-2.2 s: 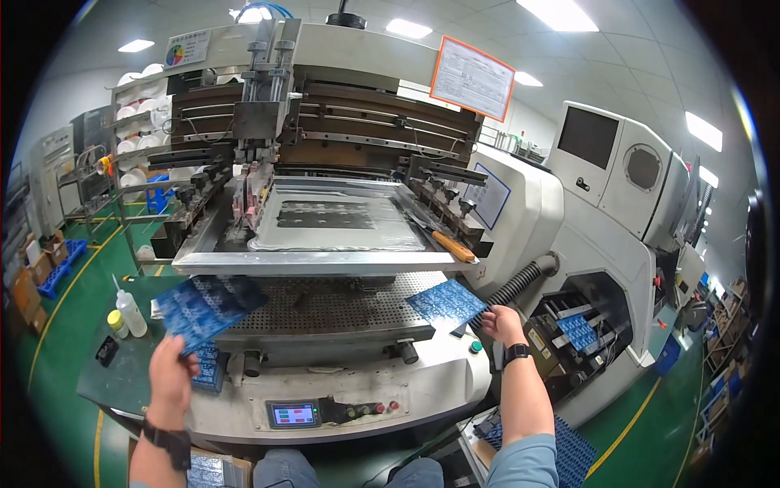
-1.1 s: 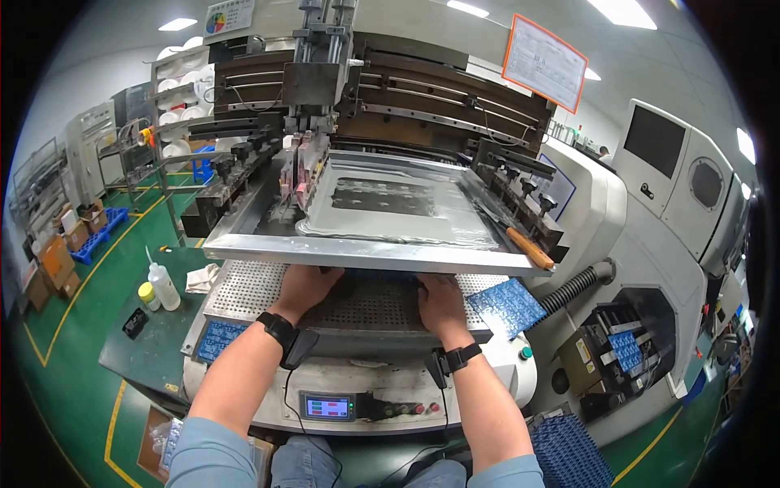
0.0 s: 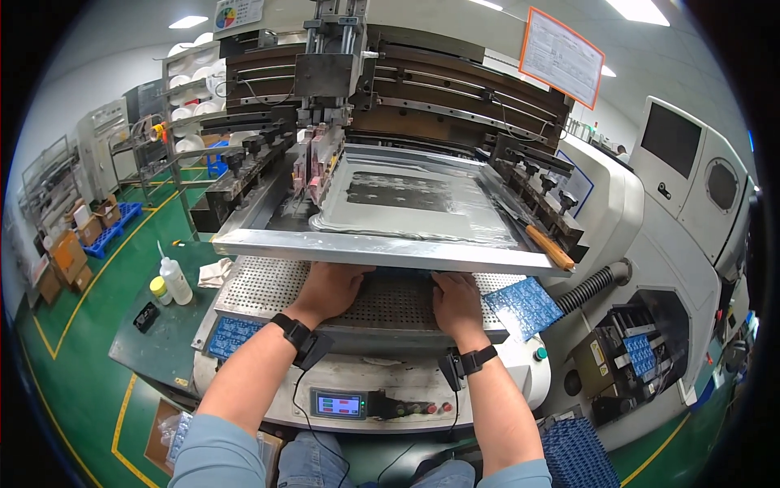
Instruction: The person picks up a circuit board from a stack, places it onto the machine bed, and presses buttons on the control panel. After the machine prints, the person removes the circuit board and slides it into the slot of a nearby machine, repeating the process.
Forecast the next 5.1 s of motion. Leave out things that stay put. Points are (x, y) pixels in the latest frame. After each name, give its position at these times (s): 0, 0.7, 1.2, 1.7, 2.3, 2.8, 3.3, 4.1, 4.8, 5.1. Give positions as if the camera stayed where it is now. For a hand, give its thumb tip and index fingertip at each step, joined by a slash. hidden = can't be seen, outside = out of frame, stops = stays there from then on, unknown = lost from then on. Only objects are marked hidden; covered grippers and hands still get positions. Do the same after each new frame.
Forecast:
blue circuit board: (523, 309) (523, 309) (523, 309) (523, 309) (523, 309) (523, 309) (533, 321) (573, 429) (566, 438) (566, 440)
left hand: (360, 274)/(367, 266) (352, 274)/(364, 268) (211, 327)/(205, 317) (264, 334)/(242, 302) (246, 303)/(214, 266) (243, 301)/(215, 266) (237, 303)/(212, 273) (226, 301)/(208, 272) stops
right hand: (440, 288)/(438, 275) (442, 286)/(441, 275) (474, 400)/(477, 391) (524, 359)/(529, 362) (535, 362)/(548, 352) (563, 305)/(550, 305) (580, 308)/(576, 313) (603, 413)/(600, 425) (595, 421)/(593, 432) (593, 424)/(590, 433)

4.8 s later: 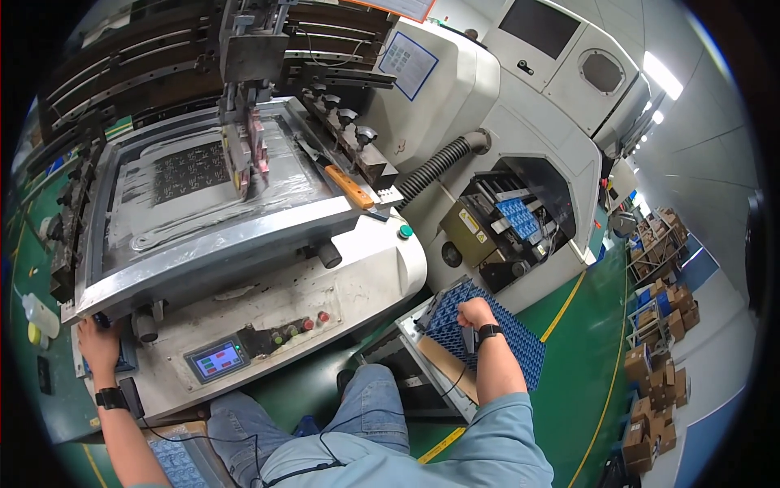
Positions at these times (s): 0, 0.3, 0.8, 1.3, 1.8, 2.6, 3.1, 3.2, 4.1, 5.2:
blue circuit board: (223, 223) (223, 223) (223, 223) (223, 223) (223, 223) (223, 223) (223, 223) (223, 223) (230, 213) (355, 211)
blue circuit board: (135, 349) (135, 349) (135, 349) (135, 349) (111, 344) (86, 338) (90, 321) (93, 317) (116, 327) (73, 335)
left hand: (113, 320)/(88, 310) (112, 320)/(87, 310) (109, 319)/(82, 307) (123, 320)/(90, 301) (104, 322)/(81, 310) (56, 333)/(45, 326) (103, 338)/(97, 331) (106, 336)/(101, 331) (125, 328)/(123, 328) (75, 364)/(75, 356)
right hand: (459, 305)/(460, 316) (459, 308)/(458, 317) (452, 309)/(458, 314) (355, 382)/(361, 383) (356, 376)/(361, 383) (360, 373)/(360, 376) (341, 369)/(342, 367) (327, 370)/(326, 361) (272, 200)/(278, 200) (405, 211)/(401, 209)

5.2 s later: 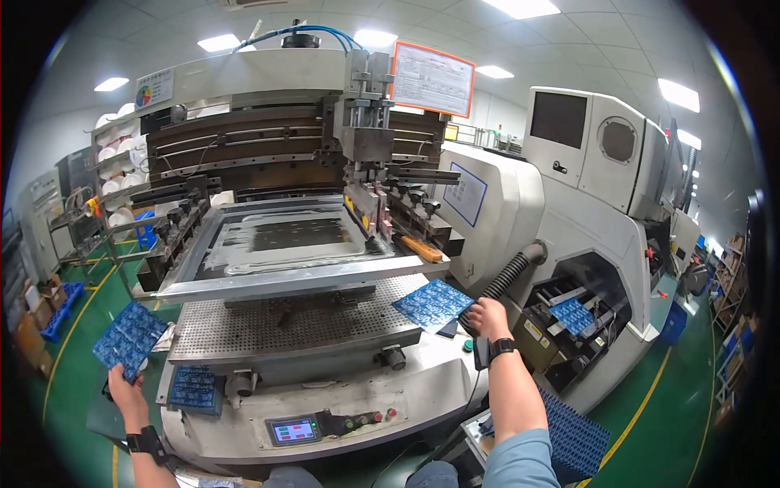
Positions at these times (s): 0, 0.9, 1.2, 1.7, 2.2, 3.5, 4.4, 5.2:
blue circuit board: (129, 340) (314, 299) (306, 300) (306, 301) (307, 299) (302, 299) hidden hidden
left hand: (119, 363)/(122, 359) (281, 296)/(272, 286) (273, 305)/(267, 302) (274, 307)/(265, 302) (275, 307)/(273, 301) (230, 329)/(228, 317) (210, 376)/(193, 351) (186, 345)/(172, 323)
right hand: (479, 299)/(476, 299) (350, 309)/(349, 295) (348, 309)/(344, 294) (346, 312)/(342, 298) (347, 312)/(342, 297) (350, 325)/(348, 313) (450, 351)/(464, 348) (443, 359)/(464, 340)

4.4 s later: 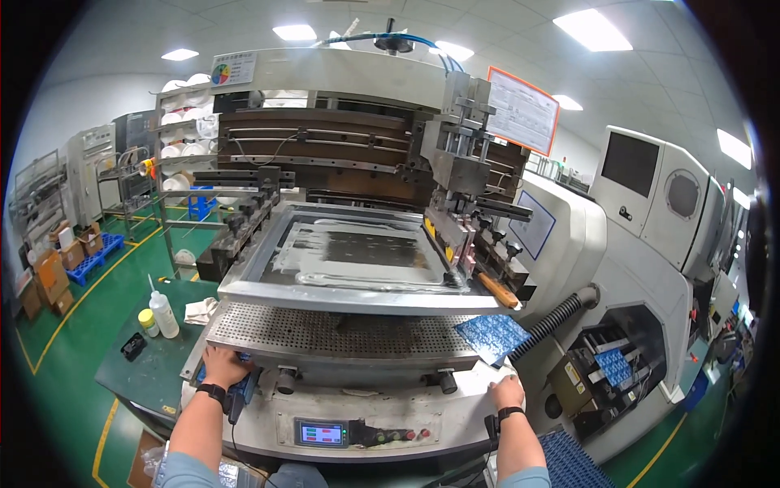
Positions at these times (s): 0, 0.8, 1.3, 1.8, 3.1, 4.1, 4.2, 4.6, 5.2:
left hand: (250, 365)/(237, 338) (233, 333)/(222, 309) (239, 335)/(220, 308) (234, 334)/(218, 308) (217, 324)/(207, 307) (203, 320)/(205, 308) (205, 319)/(207, 309) (211, 319)/(212, 305) (211, 318)/(213, 304)
right hand: (491, 386)/(505, 384) (486, 394)/(509, 379) (462, 472)/(476, 465) outside stops

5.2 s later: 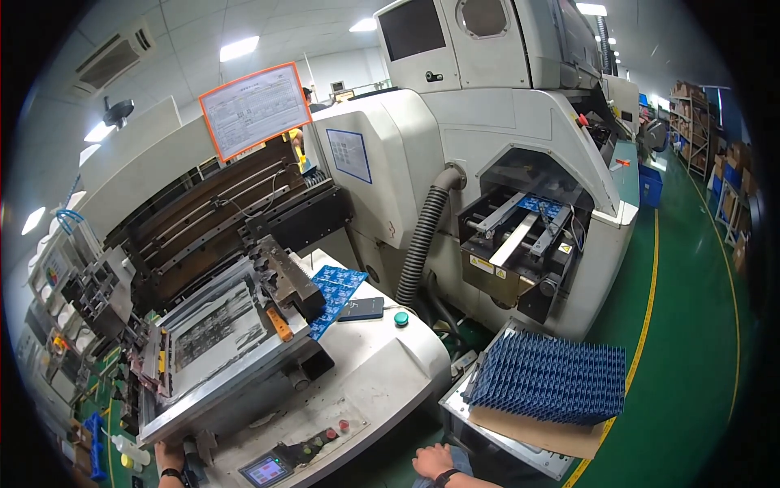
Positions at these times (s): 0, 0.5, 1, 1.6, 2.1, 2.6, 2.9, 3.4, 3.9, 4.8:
blue circuit board: (334, 296) (334, 296) (334, 296) (334, 296) (334, 296) (334, 296) (332, 332) (418, 292) (494, 268) (507, 250)
left hand: (177, 441)/(171, 431) (178, 441)/(172, 431) (190, 442)/(183, 434) (225, 448)/(213, 439) (232, 445)/(216, 437) (236, 445)/(218, 435) (235, 444)/(218, 436) (225, 446)/(217, 437) (228, 443)/(214, 437) (229, 447)/(225, 443)

